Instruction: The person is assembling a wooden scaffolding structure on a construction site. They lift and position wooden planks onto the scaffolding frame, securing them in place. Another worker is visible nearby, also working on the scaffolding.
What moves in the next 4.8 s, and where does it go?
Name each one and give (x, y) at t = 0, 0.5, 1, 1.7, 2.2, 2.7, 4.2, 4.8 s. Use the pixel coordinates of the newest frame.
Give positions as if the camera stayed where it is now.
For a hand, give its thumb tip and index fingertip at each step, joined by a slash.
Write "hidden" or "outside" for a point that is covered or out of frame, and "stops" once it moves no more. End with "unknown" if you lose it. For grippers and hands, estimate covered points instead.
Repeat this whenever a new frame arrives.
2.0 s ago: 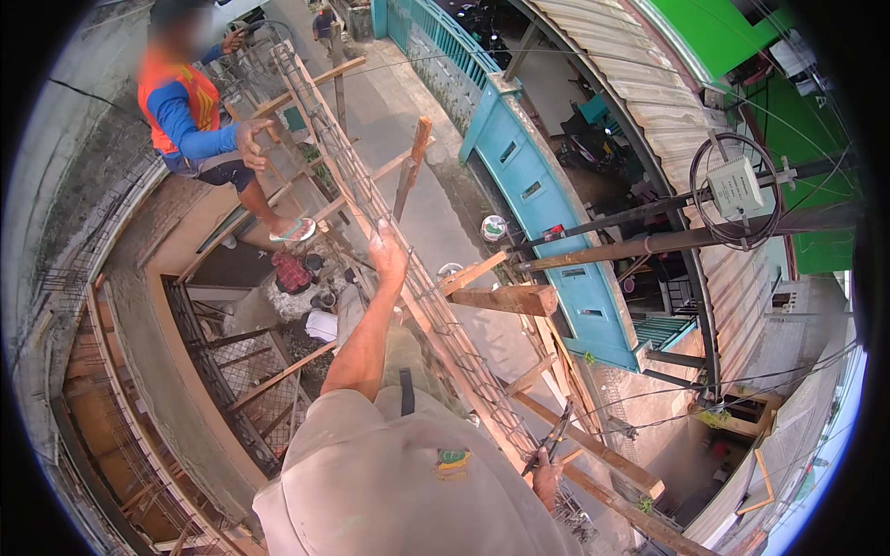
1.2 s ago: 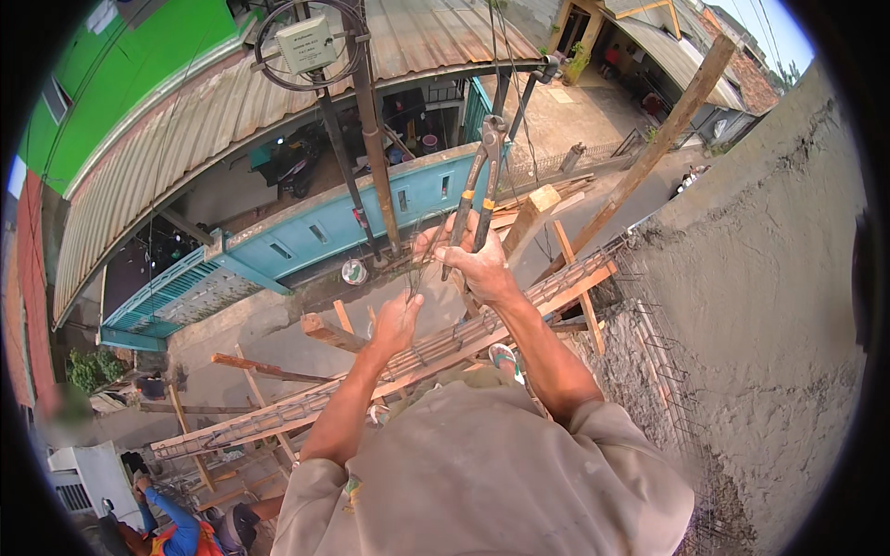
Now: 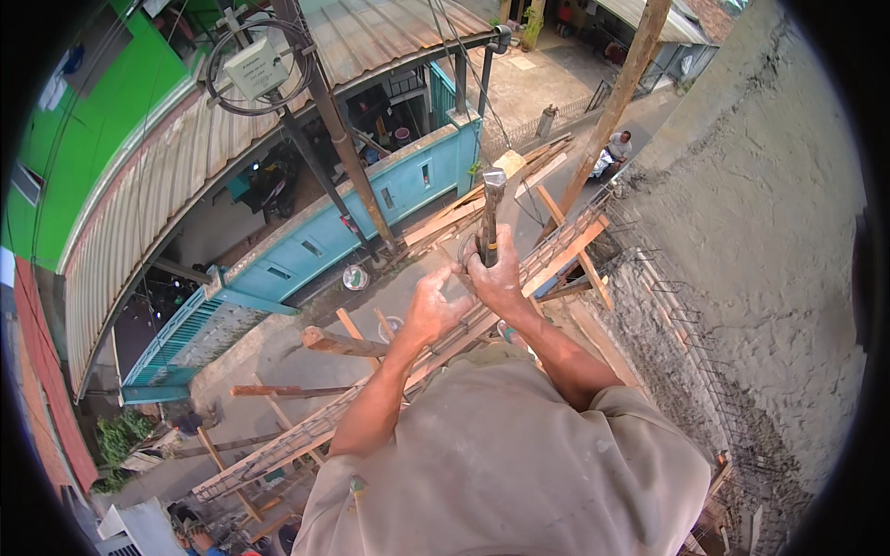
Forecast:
steel pincers with yellow-banded handles: (489, 220) (459, 235) (487, 216) (485, 291) (498, 286) (504, 286) (752, 237) (799, 309)
bundle of thin tie wires: (455, 264) (447, 265) (451, 264) (458, 332) (497, 309) (480, 319) (760, 210) (814, 280)
left hand: (475, 298)/(467, 275) (438, 284)/(425, 248) (416, 277)/(416, 290) (441, 335)/(437, 335) (456, 307)/(442, 310) (449, 316)/(433, 318) (504, 172)/(502, 179) (497, 172)/(492, 177)
right hand: (468, 251)/(479, 239) (459, 278)/(461, 256) (485, 259)/(480, 246) (479, 331)/(483, 333) (502, 311)/(517, 298) (503, 318)/(513, 309) (731, 231)/(734, 241) (780, 297)/(782, 309)

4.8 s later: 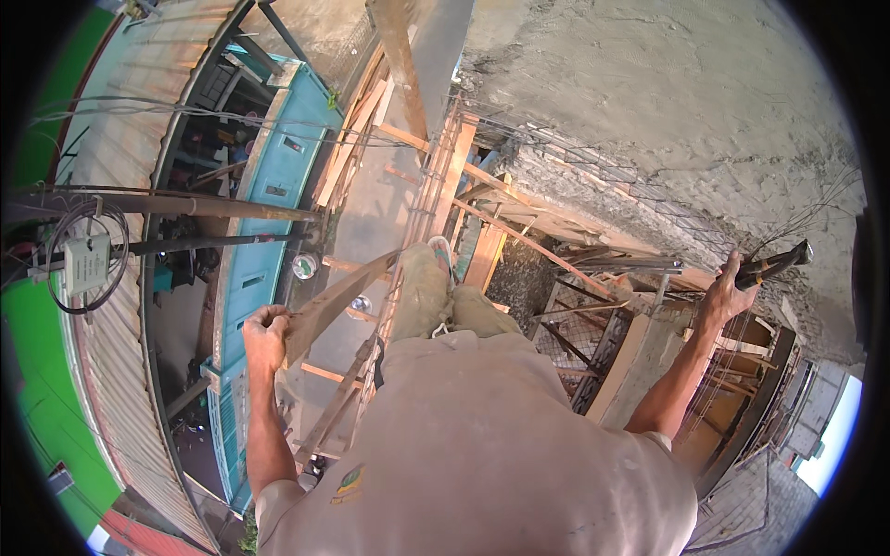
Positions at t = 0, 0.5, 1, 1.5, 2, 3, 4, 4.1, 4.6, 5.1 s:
steel pincers with yellow-banded handles: (768, 267) (783, 219) outside outside outside outside (379, 34) (397, 87) (414, 191) (483, 144)
bundle of thin tie wires: (793, 222) (804, 175) hidden outside hidden hidden (443, 59) (457, 115) (400, 202) (478, 164)
left hand: (281, 318)/(284, 312) (281, 319)/(282, 313) (284, 328)/(283, 318) (287, 332)/(279, 321) (279, 320)/(272, 321) (253, 324)/(252, 337) (253, 324)/(245, 332) (248, 323)/(238, 336) (390, 201)/(392, 196) (379, 224)/(381, 218)
right hand: (737, 251)/(742, 257) (750, 198)/(757, 205) outside outside outside outside (398, 52)/(414, 54) (410, 103)/(429, 105) (423, 207)/(437, 210) (480, 158)/(476, 163)

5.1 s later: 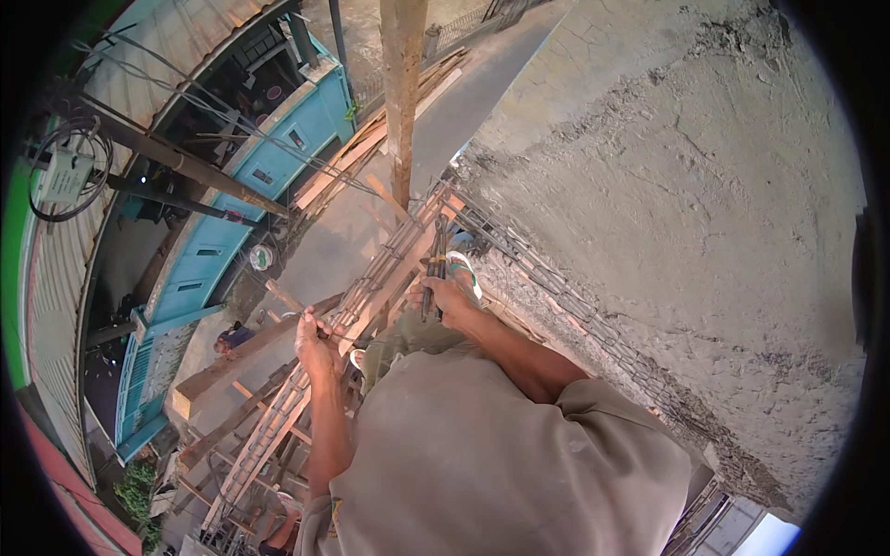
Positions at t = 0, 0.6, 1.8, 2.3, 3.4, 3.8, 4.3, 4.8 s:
steel pincers with yellow-banded handles: (435, 265) (579, 262) (520, 292) (549, 287) hidden hidden (514, 263) (514, 263)
single piece of tie wire: (345, 338) (319, 315) (341, 305) hidden (333, 304) (336, 305) stops
long steel rebar cage: (334, 334) (334, 334) (334, 334) (334, 334) (349, 329) (354, 330) (368, 321) (369, 326)
left hand: (302, 315)/(308, 307) (266, 272)/(262, 273) (322, 285)/(323, 287) (332, 295)/(337, 301) (345, 313)/(348, 318) (345, 309)/(347, 315) stops
right hand: (426, 279)/(421, 283) (572, 269)/(565, 276) (513, 298)/(511, 306) (545, 298)/(540, 304) (411, 259)/(407, 244) (402, 256)/(404, 246) (409, 246)/(411, 235) (476, 193)/(485, 196)

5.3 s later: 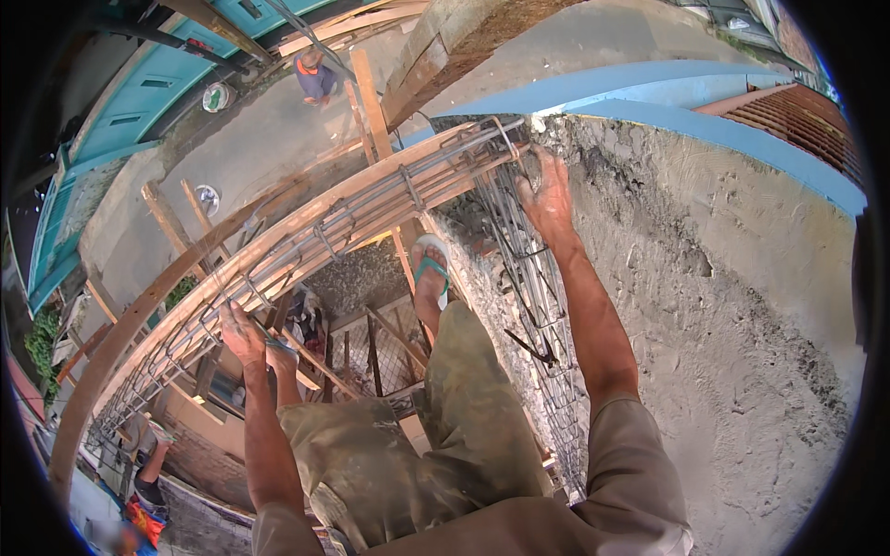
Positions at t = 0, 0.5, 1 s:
right hand: (524, 178)/(536, 148) (501, 204)/(504, 185) (468, 194)/(492, 176)

